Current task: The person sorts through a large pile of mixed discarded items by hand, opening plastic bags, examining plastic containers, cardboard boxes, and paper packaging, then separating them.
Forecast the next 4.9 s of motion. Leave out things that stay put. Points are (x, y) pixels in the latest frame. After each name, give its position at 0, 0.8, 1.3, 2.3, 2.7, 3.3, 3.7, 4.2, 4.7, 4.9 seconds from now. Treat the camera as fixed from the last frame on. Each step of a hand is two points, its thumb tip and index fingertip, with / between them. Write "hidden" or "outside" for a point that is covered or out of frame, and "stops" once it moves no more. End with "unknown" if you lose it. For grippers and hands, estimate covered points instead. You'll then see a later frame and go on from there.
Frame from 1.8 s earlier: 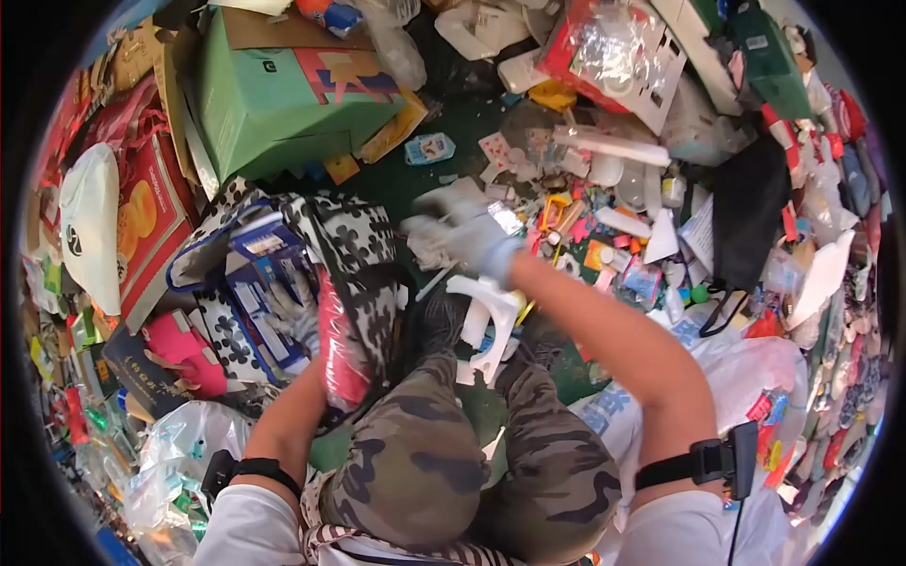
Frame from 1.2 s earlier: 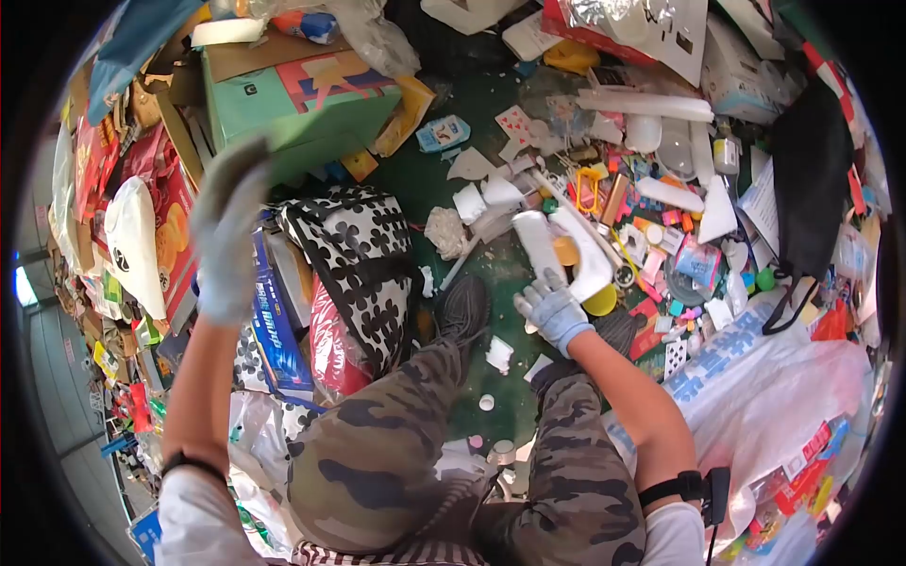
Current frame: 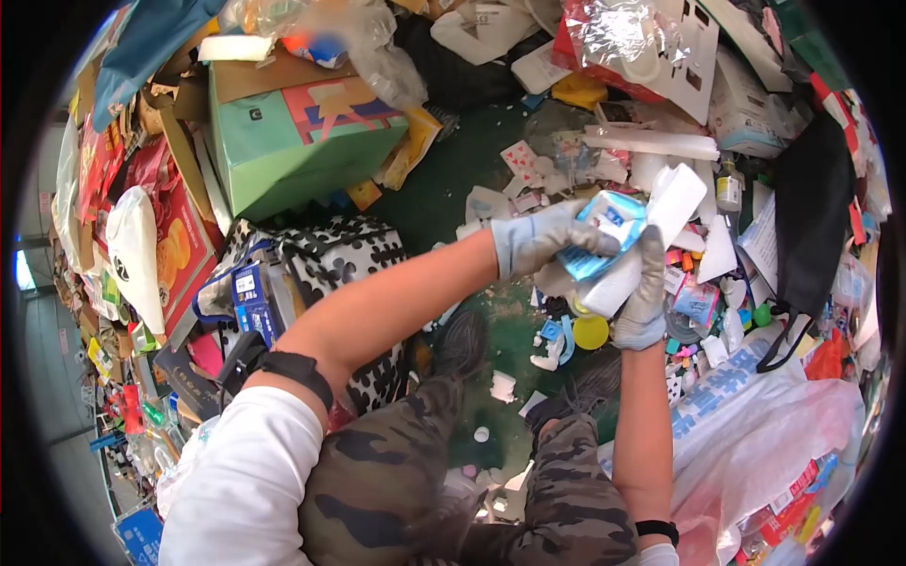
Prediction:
white molded foam piece: (644, 241) (198, 302) hidden hidden hidden hidden hidden hidden hidden hidden
blue wipes packet: (603, 232) (217, 383) hidden hidden hidden hidden hidden hidden hidden hidden
clear bottle with yellow label: (729, 190) (729, 190) (729, 190) (729, 190) (718, 187) (594, 217) (500, 230) (507, 191) stops
long white foam strip with foam disc: (651, 141) (651, 141) (651, 141) (651, 141) (651, 141) (651, 141) (650, 146) (689, 244) (532, 214) (470, 176)
crinkled clear plastic bag: (617, 34) (617, 34) (617, 34) (617, 34) (617, 34) (617, 34) (617, 34) (617, 34) (617, 34) (602, 175)
pink and blue sachet: (694, 303) (694, 303) (694, 303) (675, 247) (663, 307) stops
left hand: (609, 243)/(615, 221) (244, 374)/(233, 330) (317, 380)/(292, 340) (599, 353)/(602, 328) (587, 294)/(586, 285) (596, 246)/(582, 231) (529, 230)/(526, 238) (517, 184)/(489, 168) (544, 224)/(537, 213) (487, 177)/(476, 174)
right hand: (652, 233)/(616, 214) (414, 300)/(431, 235) (662, 321)/(690, 324) (686, 275)/(697, 273) (707, 209)/(733, 201) (608, 256)/(627, 223) (660, 184)/(659, 132) (678, 226)/(691, 216) (583, 204)/(617, 153) (600, 186)/(621, 152)

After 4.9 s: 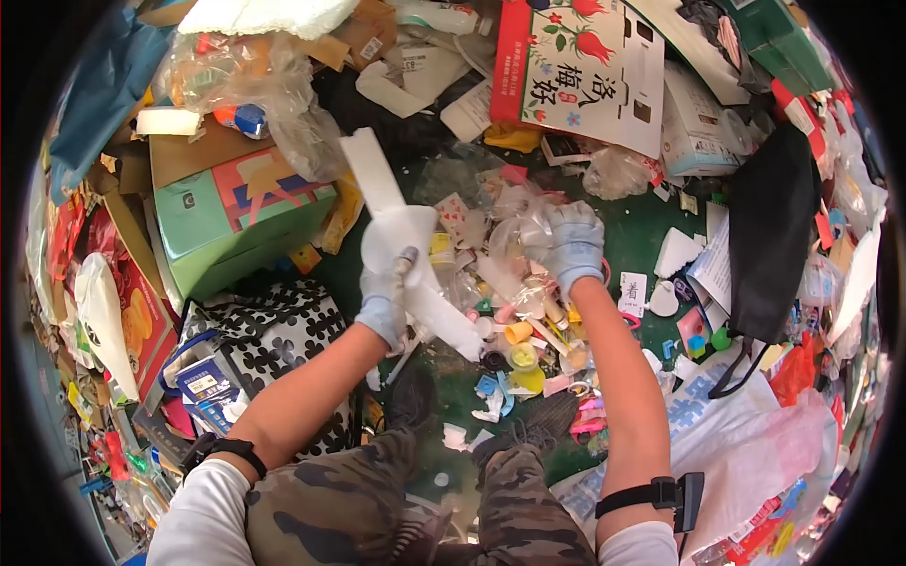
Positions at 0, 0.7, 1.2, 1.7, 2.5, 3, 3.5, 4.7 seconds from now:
long white foam strip with foam disc: (399, 243) (382, 268) (391, 270) (394, 275) (393, 274) (359, 240) (241, 259) (402, 300)
crinkled clear plastic bag: (531, 233) (495, 195) hidden (867, 207) hidden hidden hidden hidden
small white cardboard box: (582, 260) (582, 260) (582, 260) (582, 260) (623, 331) hidden hidden hidden
left hand: (411, 250)/(401, 245) (394, 273)/(381, 264) (400, 271)/(387, 259) (401, 276)/(383, 261) (398, 273)/(390, 259) (366, 263)/(367, 239) (236, 312)/(223, 277) (413, 304)/(396, 297)
right hand: (530, 244)/(551, 206) (482, 216)/(487, 203) (856, 389)/(867, 373) (818, 262)/(832, 234) (660, 372)/(645, 340) unknown

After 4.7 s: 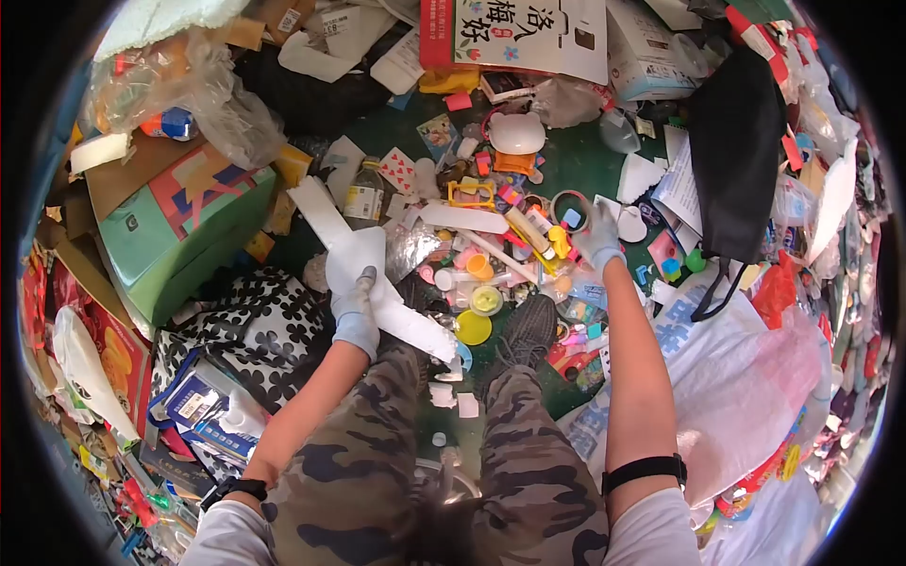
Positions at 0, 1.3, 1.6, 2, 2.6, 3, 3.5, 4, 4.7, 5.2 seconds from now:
long white foam strip with foam disc: (361, 266) (121, 377) (207, 454) (206, 404) (188, 382) stops
round clear plastic container: hidden (641, 275) (594, 289) (588, 282) (487, 272) (451, 297) (449, 285) (456, 282) (451, 276) (436, 272)
yellow toy duck: (559, 241) (559, 241) (559, 241) (559, 241) (559, 241) (559, 241) (559, 241) (559, 241) (506, 260) (401, 310)
short pink plastic tube: hidden hidden hidden hidden hidden hidden hidden (543, 272) (413, 300) (399, 292)
pink and blue sachet: (589, 290) (589, 290) (589, 290) (589, 290) (589, 290) (586, 289) (579, 317) stops
left hand: (372, 268)/(355, 265) (137, 413)/(138, 383) (213, 458)/(195, 447) (225, 424)/(200, 410) (469, 279)/(455, 227) (446, 288)/(446, 274) (427, 277)/(435, 269) (430, 277)/(443, 268) (413, 271)/(434, 269) (394, 265)/(412, 262)
right hand: (571, 237)/(588, 200) (668, 304)/(679, 298) (625, 309)/(637, 302) (615, 306)/(621, 293) (554, 286)/(556, 255) (584, 308)/(597, 275) (595, 224)/(605, 201) (547, 252)/(553, 236) (514, 268)/(524, 249) (519, 257)/(526, 239)

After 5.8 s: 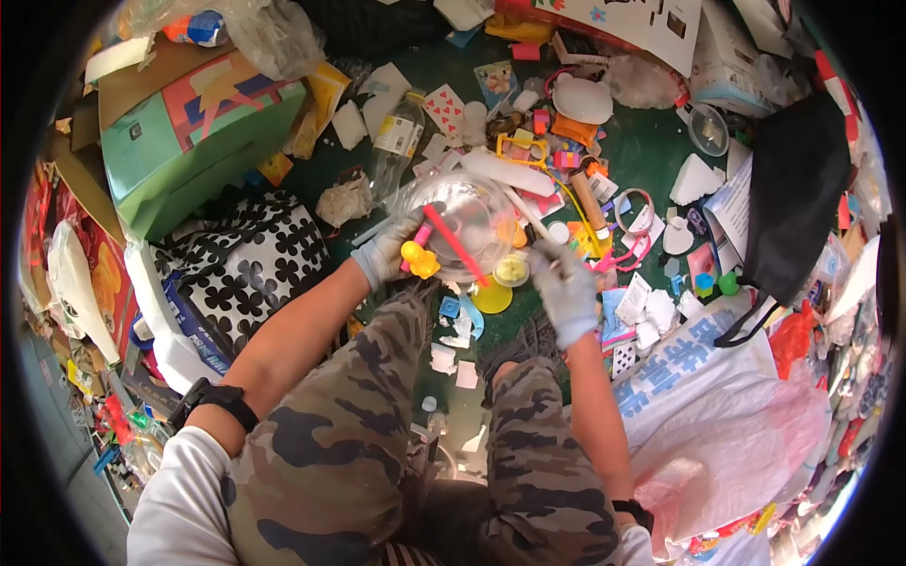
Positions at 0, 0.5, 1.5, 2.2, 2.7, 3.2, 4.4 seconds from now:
round clear plastic container: (460, 228) (457, 224) (427, 214) (429, 216) (431, 217) (431, 218) hidden
yellow toy duck: (419, 259) (413, 260) (388, 251) (390, 251) (393, 251) (394, 251) hidden
short pink plastic tube: (420, 239) (415, 238) (389, 231) (391, 229) (394, 230) (395, 230) hidden
red plastic stick: (456, 245) (434, 243) (407, 235) (409, 236) (412, 237) (414, 236) hidden
flat yellow round lid: (491, 294) (491, 294) (491, 294) (490, 290) (494, 316) (497, 344) hidden
small yellow-green plastic cup: (511, 269) (511, 269) hidden hidden (485, 330) (486, 329) hidden
left hand: (418, 213)/(440, 212) (414, 207)/(434, 212) (388, 203)/(405, 210) stops
right hand: (541, 258)/(546, 245) (562, 244)/(568, 233) (518, 284)/(503, 266) (493, 315)/(482, 306) (502, 314)/(496, 310) (503, 349)/(502, 332) unknown

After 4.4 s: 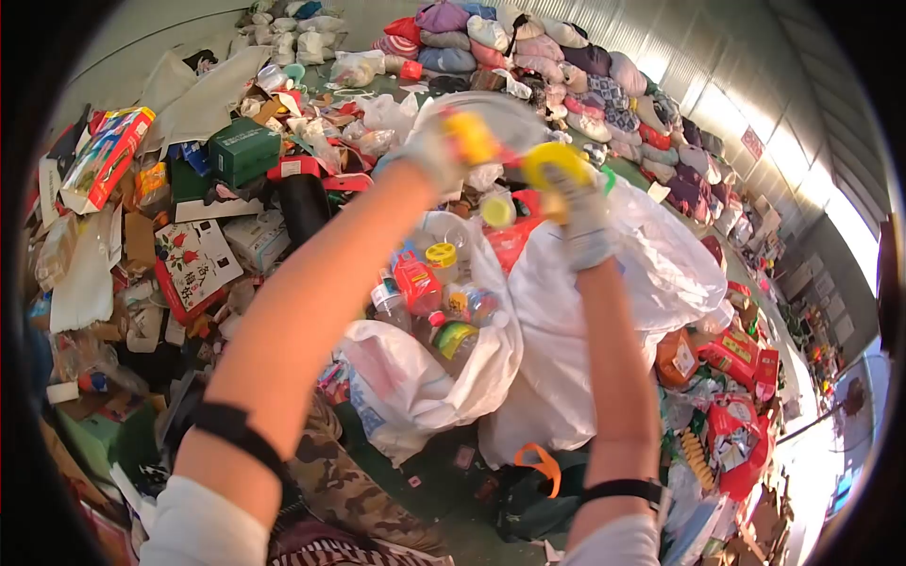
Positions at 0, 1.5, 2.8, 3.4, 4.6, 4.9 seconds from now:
small yellow-green plastic cup: (497, 209) (496, 281) hidden hidden hidden hidden
left hand: (460, 113)/(477, 116) (219, 349)/(230, 348) (211, 375)/(220, 380) (258, 409)/(258, 404) (248, 426)/(246, 415) (253, 434)/(251, 425)
right hand: (550, 169)/(551, 162) (493, 277)/(501, 268) (390, 482)/(398, 476) (290, 390)/(285, 382) (309, 491)/(300, 487) (287, 465)/(279, 461)

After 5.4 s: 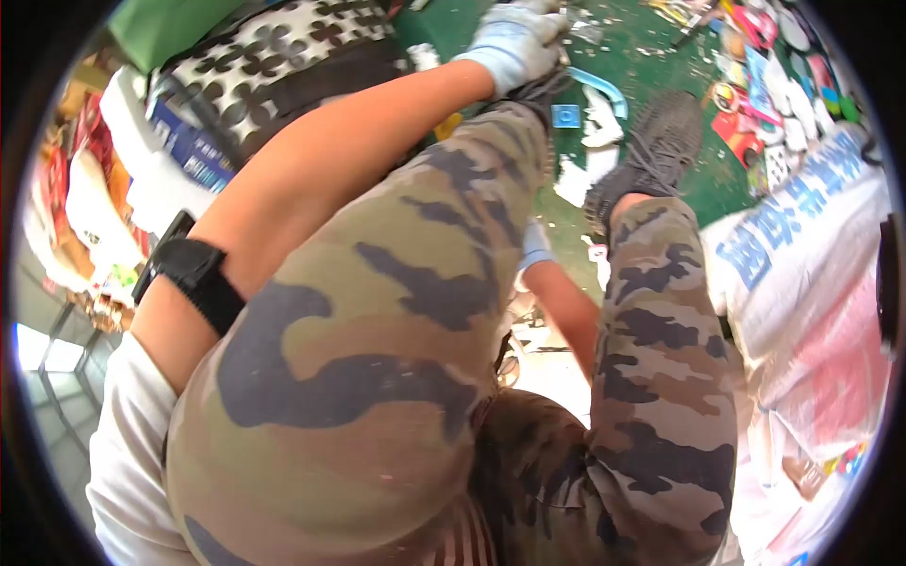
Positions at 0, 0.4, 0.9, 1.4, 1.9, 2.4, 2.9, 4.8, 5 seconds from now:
blue plastic cone cap: hidden hidden (526, 304) (526, 299) (622, 359) (685, 401) hidden hidden hidden
left hand: (560, 41)/(567, 23) (563, 46)/(565, 27) (561, 50)/(561, 33) (560, 44)/(564, 33) (559, 54)/(561, 44) unknown
right hand: (523, 255)/(512, 234) (491, 273)/(484, 257) (535, 293)/(517, 283) (538, 284)/(534, 282) (567, 206)/(552, 196) (658, 328)/(672, 321) outside unknown

